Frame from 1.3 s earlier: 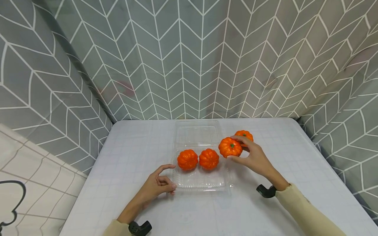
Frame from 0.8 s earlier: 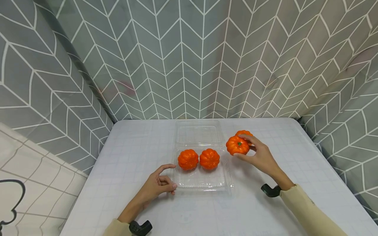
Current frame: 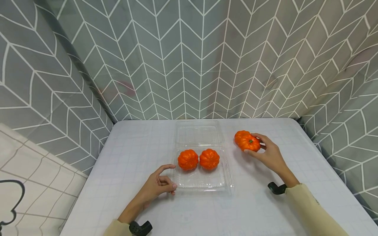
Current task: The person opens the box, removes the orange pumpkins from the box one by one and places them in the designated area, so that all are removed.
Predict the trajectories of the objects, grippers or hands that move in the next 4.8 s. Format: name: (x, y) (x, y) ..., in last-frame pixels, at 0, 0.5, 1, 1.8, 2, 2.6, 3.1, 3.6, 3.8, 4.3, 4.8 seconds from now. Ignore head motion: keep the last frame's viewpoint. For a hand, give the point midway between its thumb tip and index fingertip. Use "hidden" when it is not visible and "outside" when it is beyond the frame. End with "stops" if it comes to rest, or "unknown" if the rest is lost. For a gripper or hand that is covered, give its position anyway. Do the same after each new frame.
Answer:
small orange pumpkin: (250, 144) (256, 142) (263, 140) stops
right hand: (249, 144) (256, 141) (263, 139) (266, 136) (265, 137) (265, 136) (263, 132) (251, 132) (244, 136) (227, 140) (212, 143)

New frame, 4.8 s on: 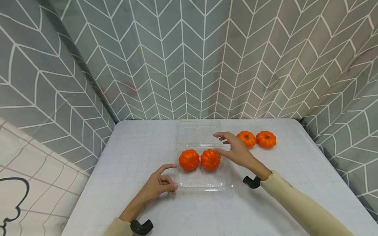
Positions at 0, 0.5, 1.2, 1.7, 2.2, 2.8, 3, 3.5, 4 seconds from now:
small orange pumpkin: (190, 160) (190, 160) (188, 160) (189, 167) (191, 168) (192, 171) (191, 170) (189, 165) (191, 160)
right hand: (213, 144) (201, 148) (188, 157) (188, 163) (190, 169) (189, 173) (188, 172) (186, 166) (188, 163)

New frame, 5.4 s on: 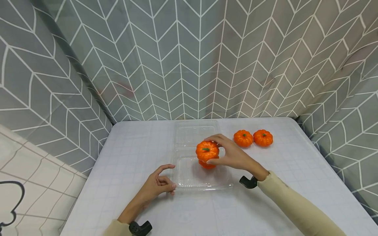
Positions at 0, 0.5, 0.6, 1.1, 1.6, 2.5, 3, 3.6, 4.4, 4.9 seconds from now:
small orange pumpkin: (207, 151) (217, 151) (219, 151) (226, 151) (234, 151) (243, 154) (248, 156) stops
right hand: (205, 153) (214, 153) (217, 153) (225, 152) (233, 151) (242, 154) (247, 157) (250, 158) (249, 156) (250, 151)

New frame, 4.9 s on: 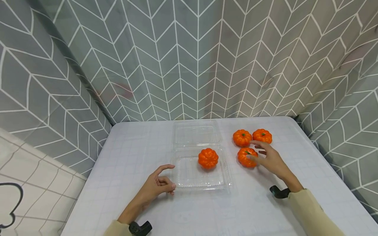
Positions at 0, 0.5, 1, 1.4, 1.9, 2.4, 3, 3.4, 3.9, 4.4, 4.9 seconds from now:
small orange pumpkin: (208, 159) (208, 159) (208, 159) (208, 159) (208, 159) (206, 159) (202, 162) (198, 164) (196, 170) (196, 168) (196, 166)
right hand: (249, 150) (245, 144) (233, 143) (222, 145) (209, 150) (203, 155) (201, 162) (197, 164) (191, 170) (193, 171) (193, 167)

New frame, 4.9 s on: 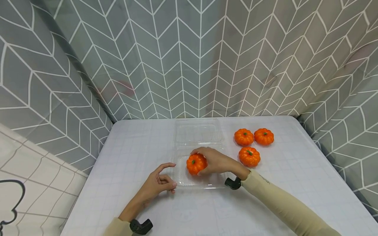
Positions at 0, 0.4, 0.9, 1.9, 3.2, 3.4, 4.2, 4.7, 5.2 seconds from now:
small orange pumpkin: (197, 165) (196, 162) (200, 159) (213, 152) (238, 148) (242, 147) (257, 148) (267, 149) (271, 150)
right hand: (194, 166) (194, 162) (197, 160) (211, 154) (238, 148) (242, 147) (258, 147) (268, 148) (273, 148)

